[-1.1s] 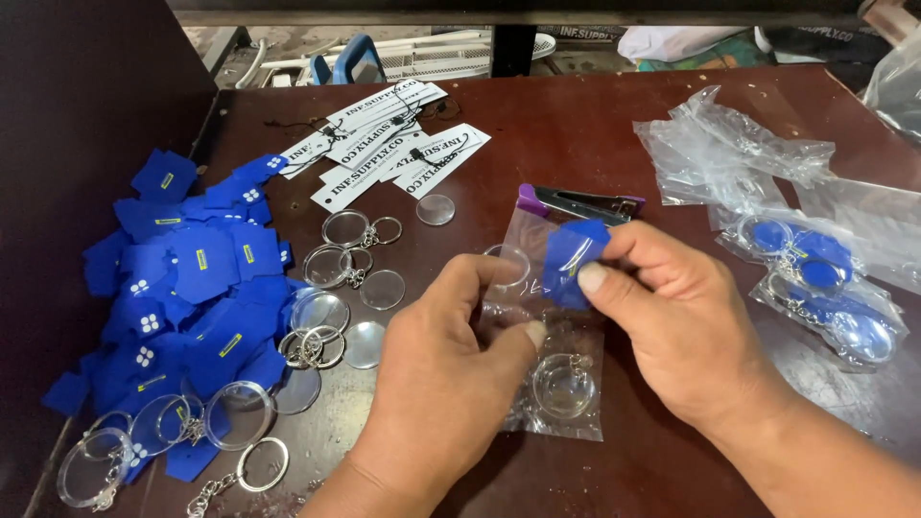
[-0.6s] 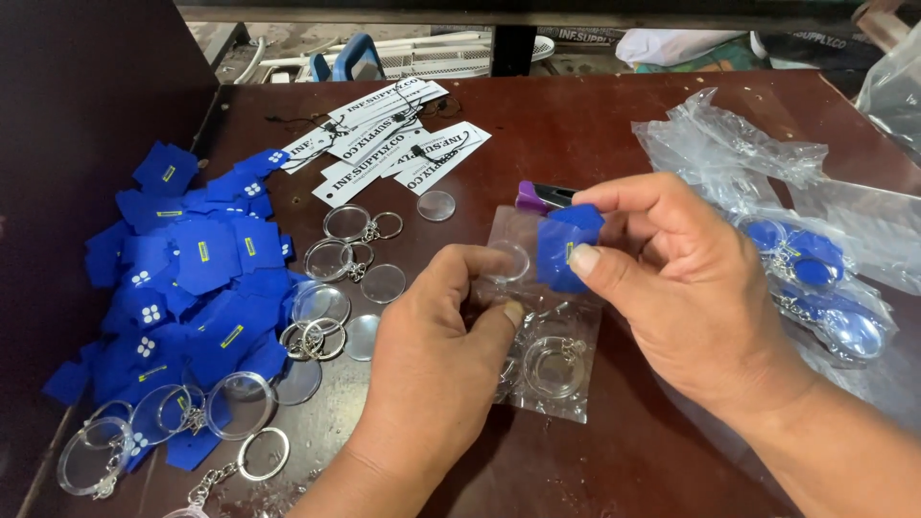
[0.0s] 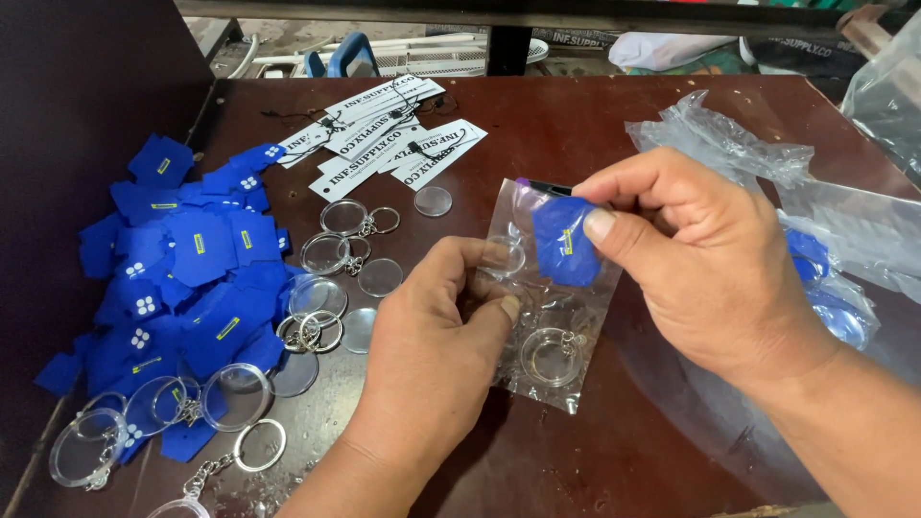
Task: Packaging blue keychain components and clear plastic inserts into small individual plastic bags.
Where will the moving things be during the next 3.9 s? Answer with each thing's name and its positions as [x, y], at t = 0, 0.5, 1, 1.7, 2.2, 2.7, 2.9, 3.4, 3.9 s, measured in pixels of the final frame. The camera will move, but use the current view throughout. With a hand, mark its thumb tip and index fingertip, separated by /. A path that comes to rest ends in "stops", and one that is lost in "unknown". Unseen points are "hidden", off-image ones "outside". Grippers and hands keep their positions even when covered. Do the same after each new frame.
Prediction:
small clear plastic bag with keychain parts: [547, 299] [533, 295] [535, 307] [536, 275] [542, 274] [547, 283] [524, 287] [529, 296] [533, 294]
blue fabric piece with yellow label: [567, 240] [549, 236] [529, 243] [512, 218] [527, 222] [528, 229] [515, 228] [527, 238] [533, 236]
left hand: [504, 305]/[513, 264] [535, 294]/[506, 254] [529, 272]/[524, 245] [509, 204]/[523, 226] [521, 206]/[533, 223] [511, 223]/[520, 239] [496, 214]/[499, 254] [504, 220]/[522, 239] [472, 197]/[502, 231]
right hand: [589, 222]/[582, 202] [588, 226]/[587, 183] [577, 242]/[571, 214] [643, 258]/[594, 218] [573, 303]/[558, 291] [575, 307]/[563, 304] [600, 285]/[582, 247] [595, 299]/[574, 245] [575, 307]/[562, 311]

